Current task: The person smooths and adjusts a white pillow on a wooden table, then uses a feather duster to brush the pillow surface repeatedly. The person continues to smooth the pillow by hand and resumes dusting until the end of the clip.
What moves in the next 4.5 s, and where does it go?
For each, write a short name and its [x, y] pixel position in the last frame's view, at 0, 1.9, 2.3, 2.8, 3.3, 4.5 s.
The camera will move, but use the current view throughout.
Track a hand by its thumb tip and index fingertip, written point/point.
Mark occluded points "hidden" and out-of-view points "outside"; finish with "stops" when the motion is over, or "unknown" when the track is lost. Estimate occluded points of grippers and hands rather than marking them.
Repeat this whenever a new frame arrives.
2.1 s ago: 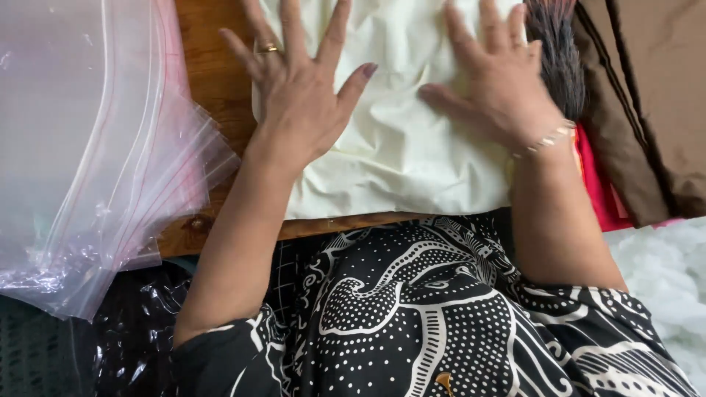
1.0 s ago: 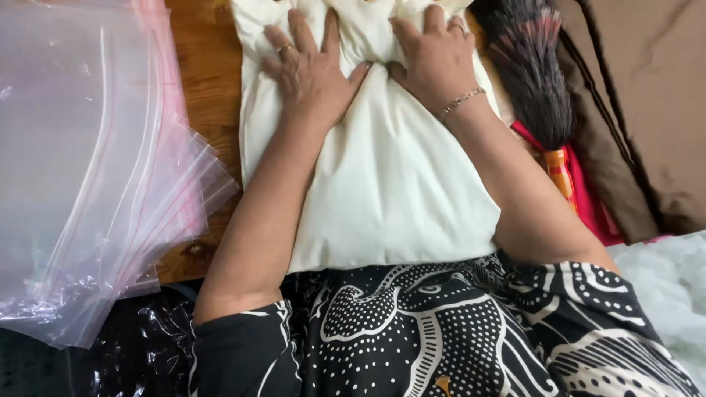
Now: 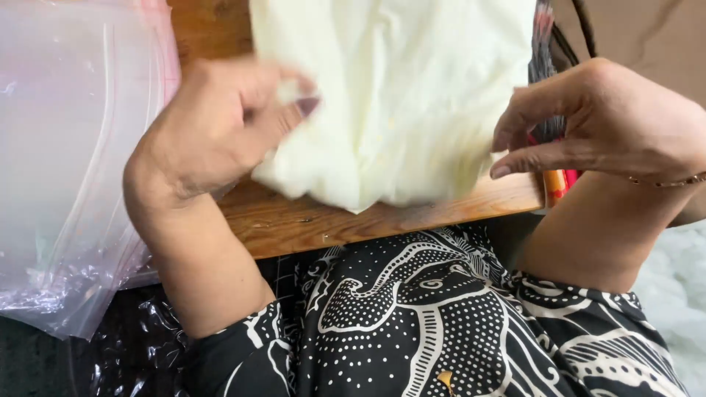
white square pillow: [388, 83] [361, 89] [357, 90] [361, 94] [357, 90] [365, 88]
black feather duster with orange handle: [542, 66] [542, 66] [542, 66] [542, 66] [529, 56] [408, 11]
left hand: [290, 100]/[301, 77] [351, 34]/outside [348, 68]/[320, 18] [359, 77]/[318, 31] [421, 139]/[403, 77] [415, 136]/[394, 77]
right hand: [504, 169]/[505, 145] [361, 71]/outside [380, 108]/[398, 42] [370, 85]/[381, 30] [550, 107]/[560, 105] [471, 40]/[457, 28]

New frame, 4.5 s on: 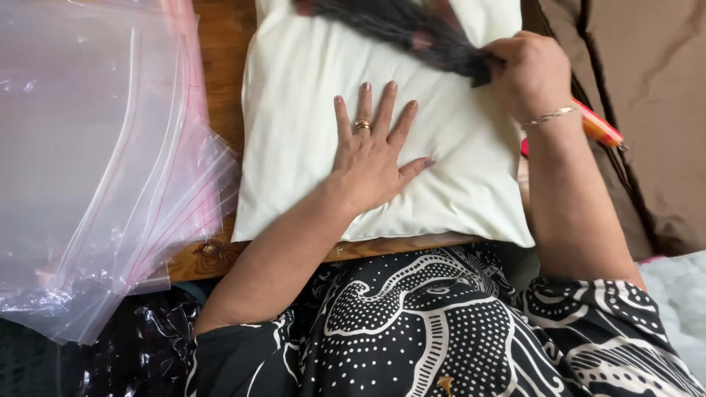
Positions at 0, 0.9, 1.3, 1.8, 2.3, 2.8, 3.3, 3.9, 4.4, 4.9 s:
white square pillow: [386, 110] [378, 100] [382, 114] [383, 109] [376, 106] [375, 131] [404, 140] [416, 126] [413, 128] [401, 133]
black feather duster with orange handle: [441, 46] [354, 123] [517, 66] [548, 59] [541, 65] [443, 79] [445, 53] [561, 67] [556, 76] [412, 89]
left hand: [432, 159]/[413, 102] [422, 153]/[404, 125] [436, 139]/[375, 74] [362, 77]/[328, 85] [362, 117]/[315, 62] [327, 114]/[318, 116] [419, 159]/[407, 142] [394, 141]/[358, 87] [373, 121]/[335, 76] [330, 83]/[284, 47]
right hand: [488, 72]/[475, 60] [418, 124]/[401, 114] [547, 116]/[539, 89] [575, 106]/[571, 82] [543, 104]/[563, 118] [513, 93]/[517, 96] [445, 75]/[453, 43] [572, 119]/[567, 82] [576, 113]/[564, 88] [460, 128]/[443, 93]

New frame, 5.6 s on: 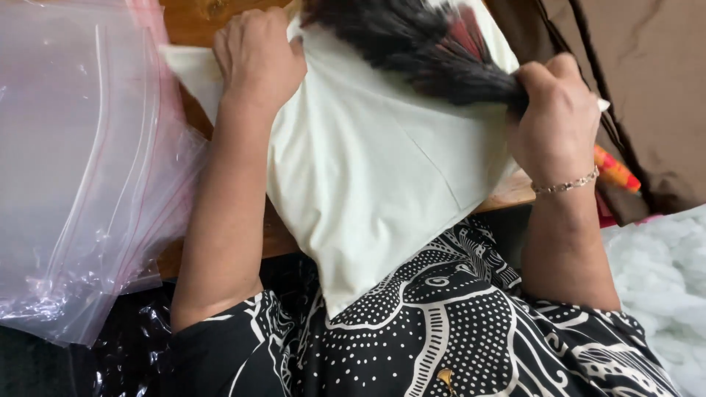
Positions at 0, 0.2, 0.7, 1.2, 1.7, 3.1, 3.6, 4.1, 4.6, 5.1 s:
white square pillow: [375, 127] [368, 115] [375, 128] [373, 124] [370, 117] [374, 120] [394, 113] [375, 107] [375, 119] [380, 97]
black feather duster with orange handle: [458, 64] [466, 10] [348, 91] [415, 64] [498, 41] [439, 7] [529, 46] [517, 45] [417, 75] [357, 117]
left hand: [296, 44]/[279, 41] [256, 65]/[247, 86] [294, 67]/[263, 30] [319, 64]/[285, 32] [326, 72]/[282, 31] [344, 148]/[315, 173] [359, 85]/[319, 36] [334, 85]/[290, 62] [276, 96]/[254, 84] [354, 111]/[307, 85]
right hand: [521, 102]/[520, 84] [512, 45]/[518, 33] [423, 133]/[394, 93] [478, 120]/[456, 76] [528, 93]/[513, 52] [464, 8]/[487, 6] [578, 93]/[563, 71] [560, 96]/[550, 75] [472, 138]/[476, 101] [423, 152]/[403, 121]

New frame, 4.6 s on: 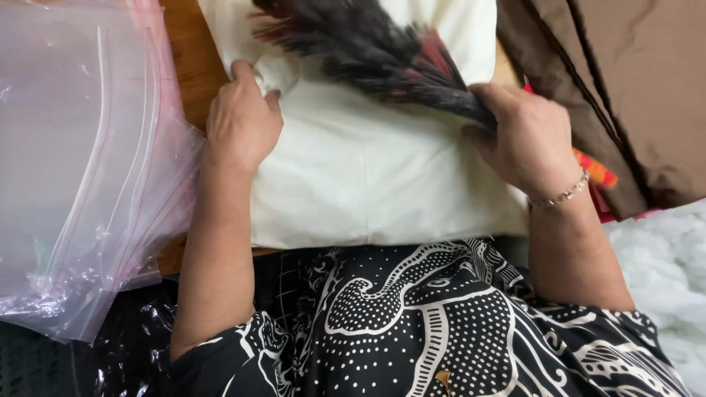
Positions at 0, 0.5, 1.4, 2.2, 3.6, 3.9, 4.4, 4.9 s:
white square pillow: [373, 116] [376, 94] [378, 95] [367, 96] [370, 103] [400, 112] stops
black feather duster with orange handle: [414, 72] [354, 113] [533, 24] [519, 25] [468, 57] [506, 64] [362, 127] [347, 153]
left hand: [274, 94]/[252, 82] [350, 108]/[304, 82] [359, 122]/[318, 71] [360, 122]/[323, 69] [330, 113]/[293, 79] [359, 94]/[343, 35] [423, 178]/[388, 163] [413, 183]/[395, 123]
right hand: [469, 135]/[472, 97] [420, 148]/[399, 117] [575, 59]/[551, 37] [548, 84]/[541, 42] [522, 112]/[522, 89] [565, 102]/[556, 79] [433, 126]/[406, 124] [416, 174]/[387, 150]

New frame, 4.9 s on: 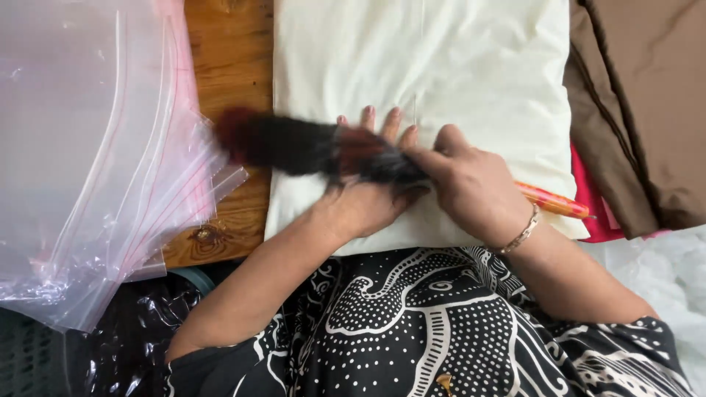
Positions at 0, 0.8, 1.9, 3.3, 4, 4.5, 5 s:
white square pillow: [424, 116] [417, 112] [418, 83] [359, 111] [418, 87] [432, 79] [436, 78]
black feather duster with orange handle: [364, 154] [561, 64] [533, 73] [483, 33] [572, 80] [420, 106] [416, 109]
left hand: [429, 189]/[414, 128] [350, 104]/[291, 56] [378, 115]/[362, 65] [349, 188]/[352, 155] [321, 105]/[296, 44] [375, 160]/[365, 127] [390, 151]/[374, 121]
right hand: [432, 180]/[405, 154] [548, 107]/[578, 102] [571, 137]/[565, 107] [495, 65]/[510, 16] [600, 142]/[617, 103] [489, 140]/[469, 119] [486, 146]/[462, 116]

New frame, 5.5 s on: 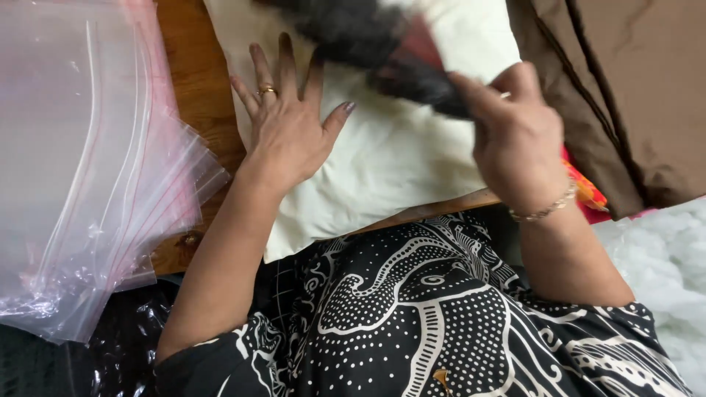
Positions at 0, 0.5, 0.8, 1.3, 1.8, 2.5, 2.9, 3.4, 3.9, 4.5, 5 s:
white square pillow: [381, 99] [376, 90] [381, 94] [383, 90] [381, 88] [381, 91] [386, 87] [365, 87] [379, 120] [376, 116] [370, 117]
black feather duster with orange handle: [403, 61] [452, 47] [389, 90] [392, 140] [421, 110] [437, 49] [382, 99] [496, 44] [468, 71] [524, 32] [462, 32]
left hand: [351, 103]/[319, 53] [286, 106]/[233, 38] [311, 132]/[251, 49] [303, 124]/[242, 47] [298, 118]/[239, 41] [326, 120]/[279, 42] [376, 128]/[350, 86] [391, 145]/[366, 91] [360, 151]/[356, 150] [329, 78]/[300, 33] [292, 75]/[241, 24]
right hand: [478, 106]/[454, 76] [502, 118]/[481, 66] [458, 138]/[439, 104] [468, 156]/[450, 135] [489, 132]/[473, 115] [491, 92]/[479, 64] [461, 128]/[432, 100] [526, 86]/[533, 45] [547, 102]/[522, 77] [567, 76]/[546, 35] [511, 73]/[490, 35]

